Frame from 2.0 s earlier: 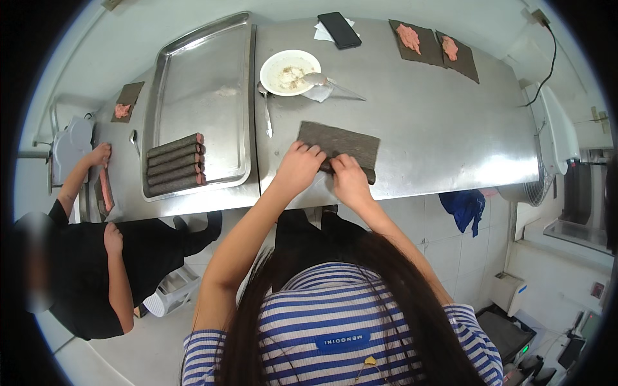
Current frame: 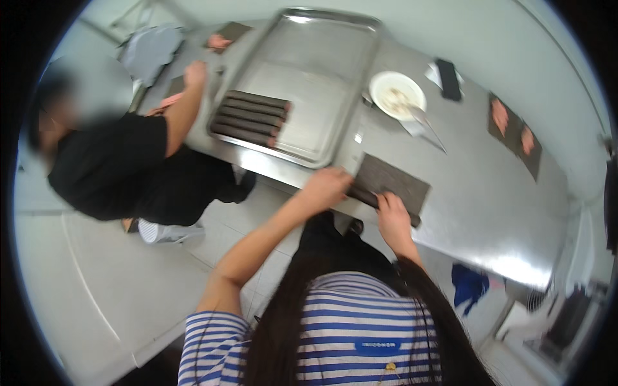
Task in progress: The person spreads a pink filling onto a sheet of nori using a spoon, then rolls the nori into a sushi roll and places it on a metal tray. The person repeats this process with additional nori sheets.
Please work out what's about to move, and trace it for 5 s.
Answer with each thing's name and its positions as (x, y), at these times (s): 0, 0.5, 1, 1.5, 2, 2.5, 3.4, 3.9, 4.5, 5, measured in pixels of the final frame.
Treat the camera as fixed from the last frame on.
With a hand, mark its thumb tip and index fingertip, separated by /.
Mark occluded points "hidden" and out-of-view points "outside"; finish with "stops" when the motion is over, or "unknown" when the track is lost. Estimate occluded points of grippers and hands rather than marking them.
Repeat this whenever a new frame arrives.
dark nori roll: (384, 190) (390, 203) (390, 201) (394, 196) stops
left hand: (344, 198)/(349, 183) (361, 210)/(371, 201) (360, 204)/(369, 196) (368, 202)/(379, 191) (366, 201)/(374, 194) (363, 203)/(373, 191) (360, 195)/(366, 186) (364, 200)/(374, 191) stops
right hand: (379, 213)/(380, 197) (387, 223)/(388, 209) (411, 233)/(412, 222) (386, 213)/(389, 198) (408, 222)/(409, 212) (384, 211)/(385, 199) (405, 216)/(401, 204) (391, 208)/(391, 199) (415, 218)/(416, 205) (391, 206)/(391, 195)

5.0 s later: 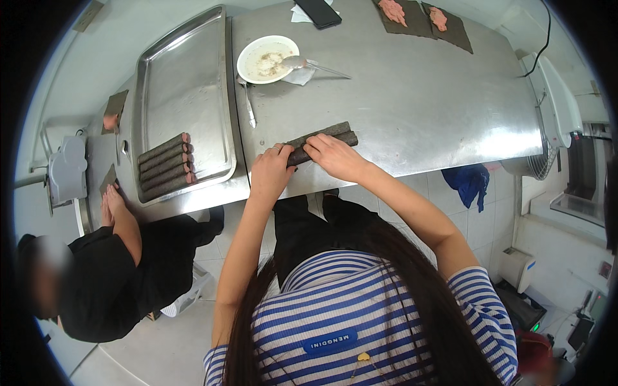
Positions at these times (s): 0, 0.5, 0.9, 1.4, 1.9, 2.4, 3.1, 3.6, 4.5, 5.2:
dark nori roll: (311, 148) (311, 146) (309, 150) (305, 151) (307, 152) (307, 153) (308, 154) (308, 130) (309, 136) (311, 140)
left hand: (293, 166)/(291, 150) (292, 164)/(290, 151) (284, 170)/(282, 158) (281, 171)/(280, 162) (284, 171)/(281, 160) (279, 175)/(275, 162) (278, 171)/(278, 158) (297, 158)/(302, 131) (294, 145)/(297, 132) (298, 150)/(295, 140)
right hand: (318, 157)/(310, 148) (349, 145)/(344, 140) (317, 155)/(313, 151) (337, 150)/(334, 146) (320, 157)/(311, 151) (318, 157)/(309, 153) (326, 160)/(320, 151) (311, 143)/(314, 130) (311, 145)/(305, 132) (338, 146)/(334, 135)

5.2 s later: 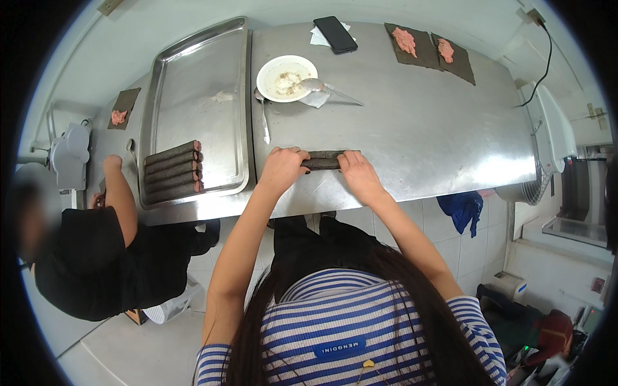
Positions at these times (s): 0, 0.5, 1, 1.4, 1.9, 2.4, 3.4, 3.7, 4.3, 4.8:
left hand: (306, 170)/(305, 160) (304, 169)/(305, 153) (299, 169)/(301, 157) (298, 170)/(301, 157) (283, 171)/(286, 158) (305, 178)/(304, 153) (310, 177)/(308, 154) (311, 178)/(308, 155) unknown
right hand: (345, 169)/(342, 158) (322, 169)/(318, 158) (345, 166)/(341, 157) (323, 166)/(318, 157) (318, 167)/(311, 156) (320, 161)/(320, 151) (313, 99)/(295, 90) (314, 138)/(290, 133) (295, 112)/(291, 96) (330, 142)/(315, 133)

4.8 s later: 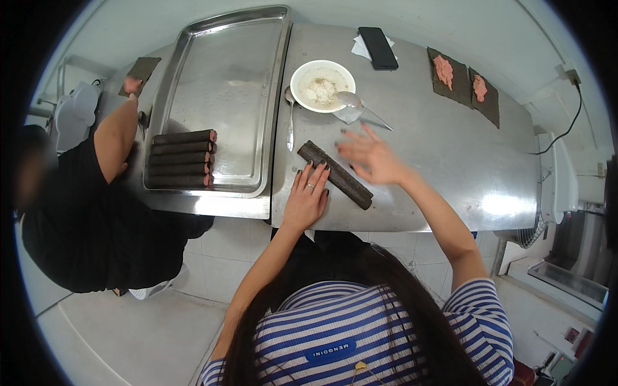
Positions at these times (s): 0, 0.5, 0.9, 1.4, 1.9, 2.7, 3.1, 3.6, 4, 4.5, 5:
right hand: (353, 162)/(341, 148) (333, 144)/(325, 126) (359, 166)/(350, 150) (340, 134)/(329, 122) (353, 145)/(347, 127) (394, 212)/(373, 194) (396, 216)/(373, 199) (396, 217)/(377, 200) (357, 179)/(337, 166) (333, 170)/(330, 149) (336, 188)/(329, 177)

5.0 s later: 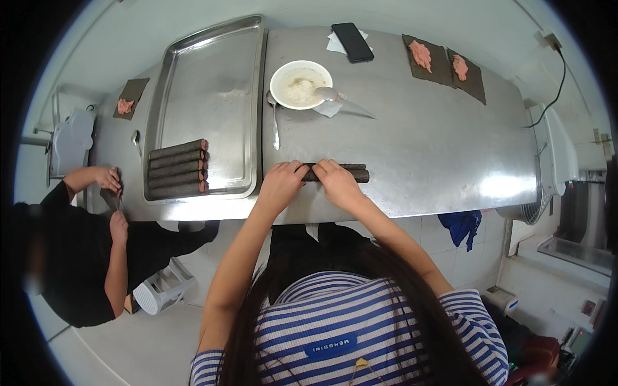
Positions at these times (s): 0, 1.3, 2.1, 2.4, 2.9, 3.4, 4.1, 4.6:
metal spoon with pink residue: (342, 100) (342, 100) (342, 100) (342, 100) (342, 100) (342, 100) (392, 182) (394, 162)
left hand: (301, 184)/(307, 169) (297, 183)/(299, 171) (296, 179)/(302, 163) (304, 180)/(312, 159) (302, 178)/(304, 166) (335, 182)/(339, 168) (352, 183)/(355, 169) (354, 182)/(356, 168)
right hand: (327, 182)/(319, 171) (338, 181)/(335, 170) (333, 180)/(328, 167) (326, 179)/(323, 167) (355, 179)/(352, 169) (359, 119)/(358, 101) (397, 188)/(398, 187) (400, 167)/(395, 161)

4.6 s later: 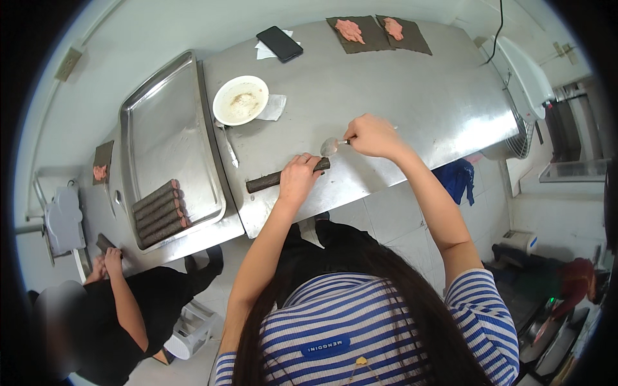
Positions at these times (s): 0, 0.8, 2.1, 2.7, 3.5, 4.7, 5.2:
dark nori roll: (289, 175) (300, 169) (284, 178) (284, 184) (292, 226) (161, 184) (166, 187)
metal spoon with pink residue: (347, 141) (232, 179) (280, 110) stops
left hand: (320, 174)/(318, 159) (313, 175)/(303, 163) (264, 191)/(265, 177) (268, 198)/(263, 187) (287, 247)/(282, 235) (150, 194)/(155, 186) (148, 198)/(154, 189)
right hand: (355, 144)/(350, 139) (243, 170)/(245, 166) (289, 183)/(283, 172) (288, 190)/(281, 184) (301, 226)/(289, 223) (171, 180)/(167, 174) (178, 181)/(172, 176)

